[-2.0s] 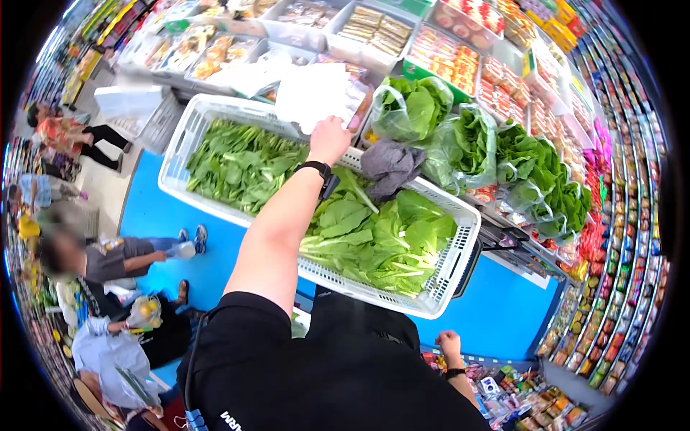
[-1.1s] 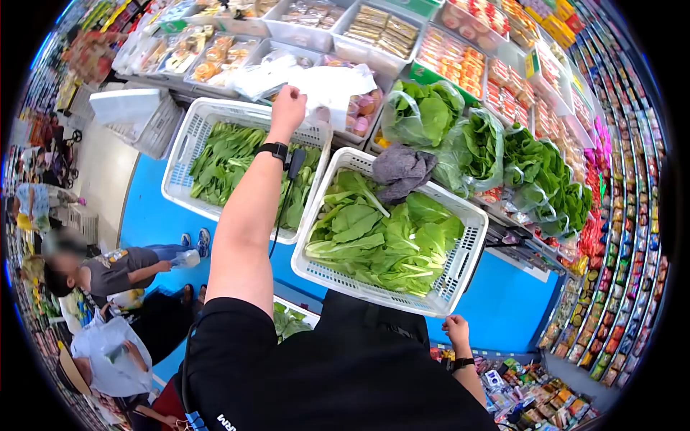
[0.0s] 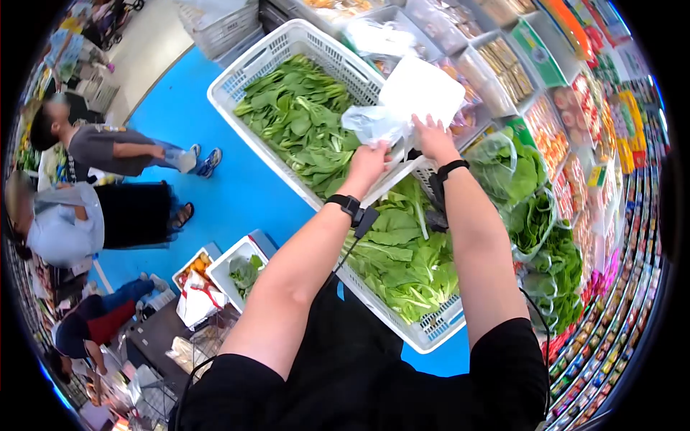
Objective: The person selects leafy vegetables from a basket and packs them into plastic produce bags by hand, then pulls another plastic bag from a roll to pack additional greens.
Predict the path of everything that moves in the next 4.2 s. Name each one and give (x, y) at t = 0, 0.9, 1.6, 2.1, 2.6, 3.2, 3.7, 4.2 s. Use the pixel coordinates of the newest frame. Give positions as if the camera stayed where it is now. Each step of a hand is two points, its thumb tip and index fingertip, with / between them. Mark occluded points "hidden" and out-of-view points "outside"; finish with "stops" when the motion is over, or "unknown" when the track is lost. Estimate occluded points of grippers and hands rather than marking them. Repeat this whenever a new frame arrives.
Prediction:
clear plastic produce bag: (374, 124) (349, 196) (464, 345) (474, 380) (477, 391) (466, 378) (467, 381) (464, 385)
left hand: (384, 138)/(387, 145) (336, 201)/(343, 201) (458, 325)/(450, 329) (473, 365)/(472, 364) (469, 385)/(474, 378) (457, 367)/(461, 365) (465, 379)/(462, 376) (468, 381)/(462, 375)
right hand: (428, 136)/(414, 114) (376, 248)/(402, 202) (501, 352)/(492, 334) (469, 402)/(474, 392) (481, 399)/(485, 398) (466, 397)/(467, 399) (470, 397)/(475, 386) (473, 394)/(475, 387)

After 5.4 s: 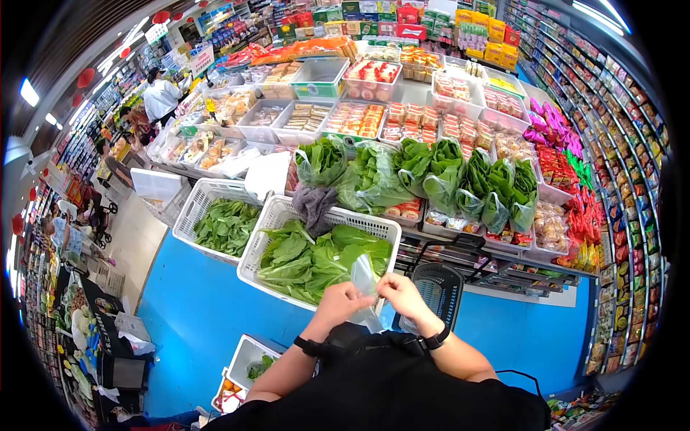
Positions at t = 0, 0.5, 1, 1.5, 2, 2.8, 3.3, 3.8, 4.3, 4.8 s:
clear plastic produce bag: (364, 286) (350, 275) (365, 300) (371, 295) (363, 286) (353, 283) (344, 250) (299, 261) (236, 209) (253, 214)
left hand: (368, 298)/(352, 300) (294, 269)/(288, 272) (350, 288)/(343, 283) (350, 285)/(350, 280) (310, 277)/(309, 276) (307, 265)/(304, 259) (325, 291)/(323, 292) (264, 237)/(273, 242) (222, 207)/(228, 198) (233, 224)/(240, 216)
right hand: (378, 286)/(378, 287) (418, 273)/(421, 269) (403, 279)/(400, 274) (397, 280)/(399, 275) (421, 267)/(422, 264) (405, 258)/(405, 249) (385, 267)/(381, 262) (340, 260)/(347, 259) (350, 274)/(357, 274) (361, 290)/(362, 288)

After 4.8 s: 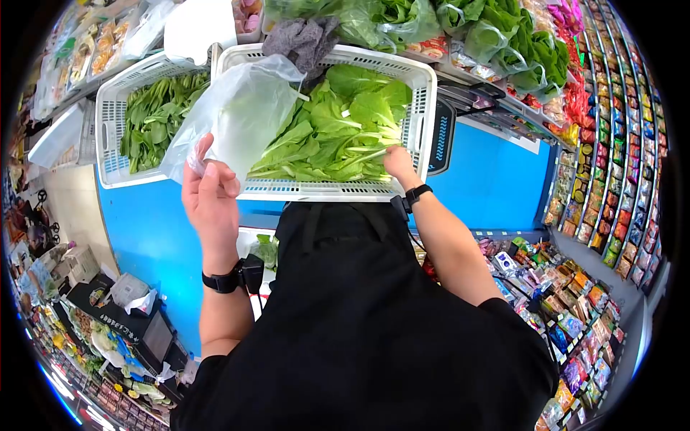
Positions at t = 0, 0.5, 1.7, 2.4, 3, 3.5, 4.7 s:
clear plastic produce bag: (237, 116) (241, 143) (257, 134) (266, 140) (250, 150) (347, 187) (287, 123)
bunch of light green leafy vegetables: (354, 145) (354, 145) (368, 141) (382, 91) (367, 57) (293, 95) (361, 97)
left hand: (210, 162)/(209, 133) (204, 175)/(198, 148) (225, 150)/(222, 124) (230, 151)/(225, 121) (299, 162)/(290, 126) (298, 172)/(313, 140) (313, 174)/(308, 147)
right hand: (388, 154)/(386, 149) (385, 151)/(391, 133) (404, 150)/(409, 145) (411, 120)/(416, 116) (390, 123)/(390, 97) (370, 156)/(368, 145) (444, 137)/(392, 74)

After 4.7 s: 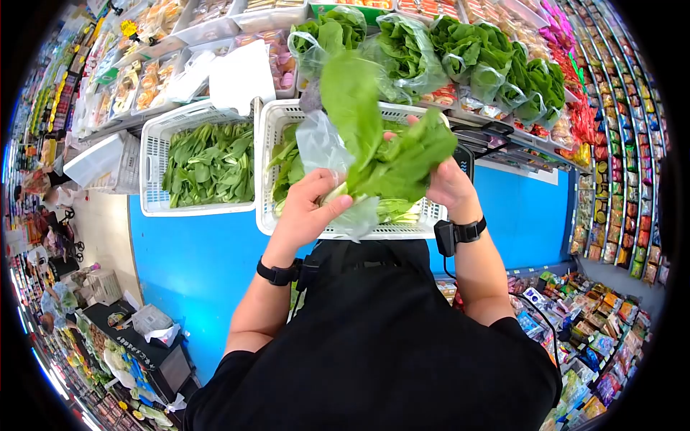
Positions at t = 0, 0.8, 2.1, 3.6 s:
clear plastic produce bag: (329, 162) (315, 174) (303, 175) (306, 169)
bunch of light green leafy vegetables: (383, 140) (404, 180) (328, 206) (348, 193)
left hand: (349, 200)/(345, 181) (268, 161)/(288, 144) (290, 160)/(322, 152) (272, 166)/(310, 153)
right hand: (444, 162)/(405, 121) (427, 174)/(420, 145) (351, 213)/(338, 170) (383, 166)/(382, 169)

